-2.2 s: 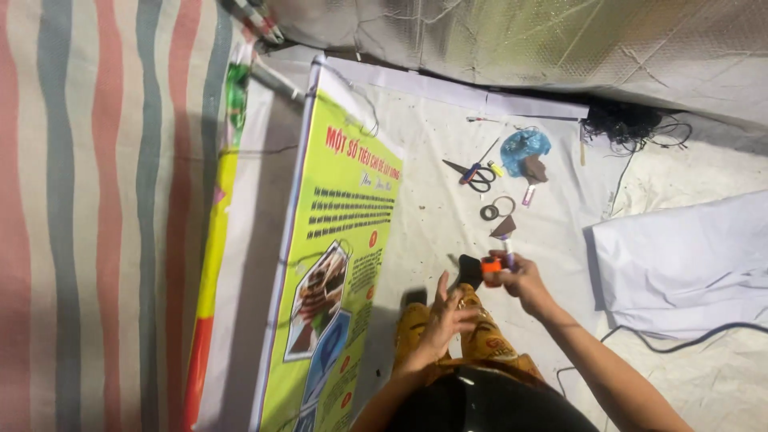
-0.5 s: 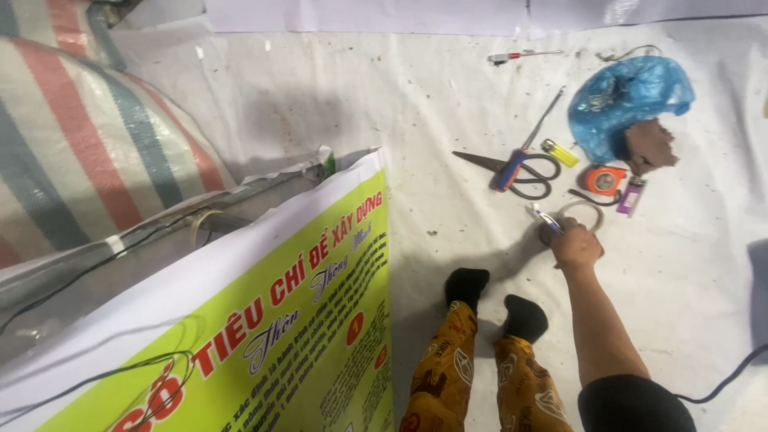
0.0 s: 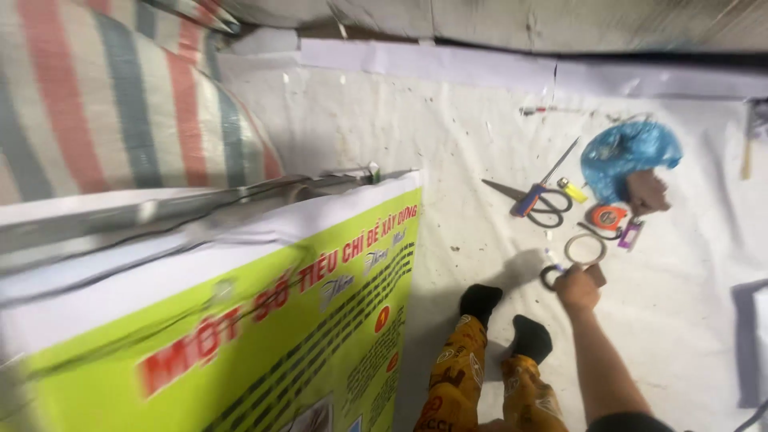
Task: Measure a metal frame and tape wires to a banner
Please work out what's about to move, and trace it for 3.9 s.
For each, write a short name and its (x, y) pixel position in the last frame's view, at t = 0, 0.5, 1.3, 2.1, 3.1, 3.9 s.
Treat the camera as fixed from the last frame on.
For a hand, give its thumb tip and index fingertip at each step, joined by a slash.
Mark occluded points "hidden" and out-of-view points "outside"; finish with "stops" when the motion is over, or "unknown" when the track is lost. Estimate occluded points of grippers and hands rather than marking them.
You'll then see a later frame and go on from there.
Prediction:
black electrical tape roll: (553, 277) outside outside outside outside outside
blue and white marker pen: (554, 260) (549, 338) outside outside outside outside
right hand: (564, 279)/(568, 278) (546, 382)/(547, 374) outside outside outside outside

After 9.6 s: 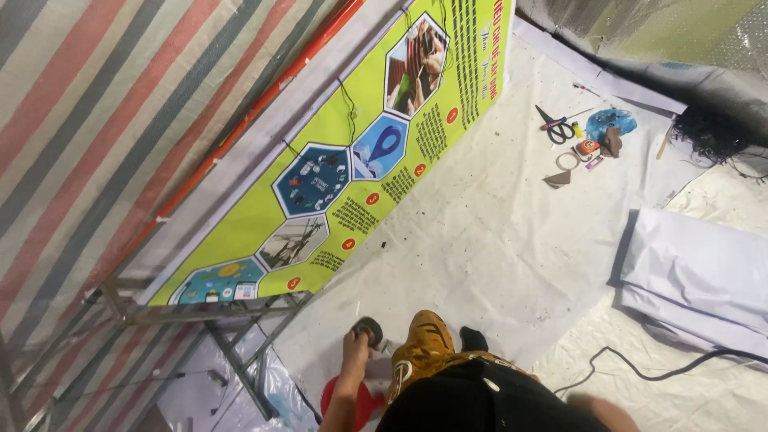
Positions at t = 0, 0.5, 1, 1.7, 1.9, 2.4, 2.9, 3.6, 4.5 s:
black electrical tape roll: (367, 332) (418, 258) (427, 220) (491, 230) (501, 228) (507, 237) (508, 223) (491, 211) (500, 189)
thin black wire: (350, 110) (350, 110) (350, 110) (350, 110) (350, 110) (360, 124) (374, 101) (379, 94) (382, 61)
thin black wire: hidden hidden (394, 94) (394, 94) (394, 94) (394, 94) (432, 116) (442, 120) (453, 111)
left hand: (365, 335)/(373, 333) (421, 265)/(423, 257) (430, 222)/(424, 219) (444, 182)/(436, 175) (437, 169)/(418, 164) (429, 155)/(421, 158) (473, 170)/(481, 170) (471, 181)/(483, 177) (434, 167)/(441, 152)

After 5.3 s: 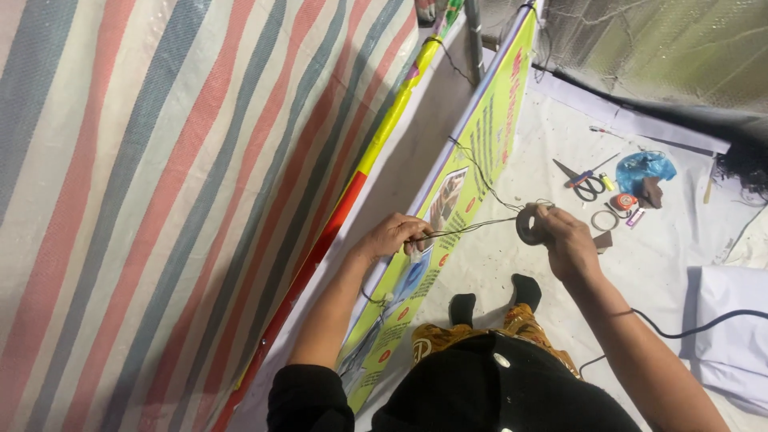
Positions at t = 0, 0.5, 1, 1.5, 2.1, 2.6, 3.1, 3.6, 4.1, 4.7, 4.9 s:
black electrical tape roll: (532, 224) (536, 218) (534, 221) (533, 220) (546, 230) (537, 243) (513, 238) (495, 243) (474, 242) (456, 249) (451, 242)
thin black wire: (462, 230) (469, 234) (475, 234) (476, 241) (449, 267) (489, 248) (461, 246) (445, 241) (433, 240) (397, 252) (396, 251)
thin black wire: (487, 184) (485, 186) (469, 190) (475, 190) (480, 188) (487, 193) (481, 185) (467, 173) stops
left hand: (422, 225)/(432, 234) (445, 241)/(450, 238) (477, 252)/(478, 231) (470, 250)/(473, 242) (502, 265)/(500, 275) (488, 253)/(490, 257) (451, 250)/(453, 255) (443, 238)/(448, 241) (439, 246)/(442, 234) (439, 240)/(442, 251) (431, 236)/(434, 249)
right hand: (536, 204)/(534, 220) (543, 191)/(542, 206) (539, 195)/(537, 206) (539, 194)/(539, 209) (561, 208)/(549, 209) (547, 219)/(539, 224) (513, 216)/(513, 224) (497, 254)/(496, 210) (489, 242)/(485, 216) (467, 231)/(466, 226) (471, 235)/(461, 222)

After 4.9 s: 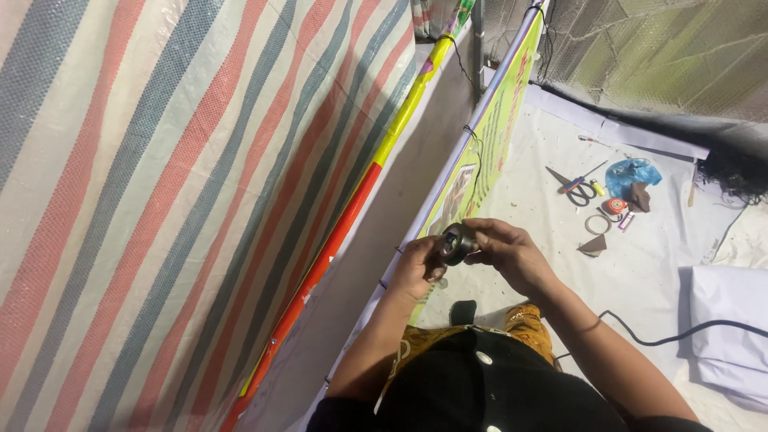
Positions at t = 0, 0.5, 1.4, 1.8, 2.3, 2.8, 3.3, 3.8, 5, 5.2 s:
black electrical tape roll: (455, 244) (464, 240) (471, 245) (468, 249) (469, 260) (465, 257) (462, 256) (461, 260) (459, 265) (461, 252)
left hand: (434, 239)/(437, 251) (445, 234)/(445, 249) (450, 240)/(450, 254) (446, 244)/(449, 255) (449, 249)/(451, 261) (446, 249)/(450, 258) (442, 250)/(447, 256) (440, 253)/(443, 259) (440, 255)/(441, 268) (429, 238)/(439, 259)
right hand: (477, 235)/(466, 223) (462, 263)/(467, 217) (493, 230)/(465, 221) (479, 259)/(469, 222) (486, 243)/(471, 237) (475, 262)/(469, 234) (478, 255)/(467, 233) (485, 254)/(473, 244) (475, 272)/(467, 253) (465, 269)/(471, 251)

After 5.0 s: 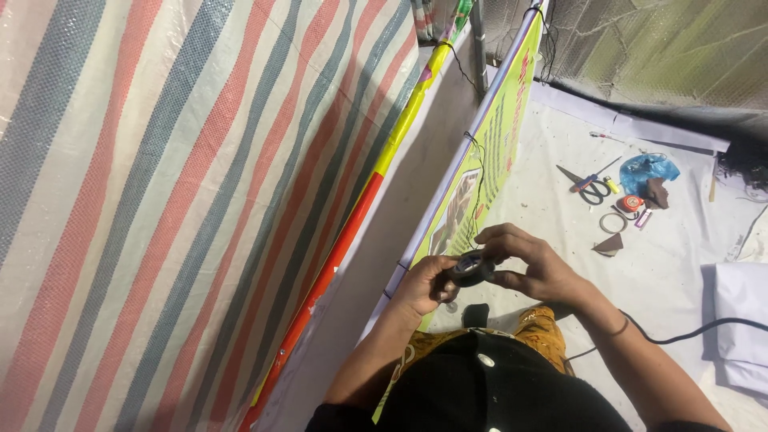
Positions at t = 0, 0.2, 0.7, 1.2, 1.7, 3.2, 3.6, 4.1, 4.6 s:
black electrical tape roll: (470, 268) (471, 254) (456, 258) (457, 261) (454, 261) (456, 283) (447, 267) (449, 262) (450, 261)
left hand: (451, 258)/(453, 271) (439, 241)/(451, 262) (447, 253)/(448, 254) (446, 255)/(446, 258) (446, 252)/(446, 259) (440, 272)/(453, 267) (450, 259)/(452, 248) stops
right hand: (486, 273)/(476, 255) (477, 271)/(482, 253) (459, 284)/(473, 258) (466, 279)/(467, 256) (464, 280)/(469, 266) (468, 276)/(459, 267) (460, 281)/(452, 249) (459, 278)/(459, 264) (455, 278)/(458, 263)

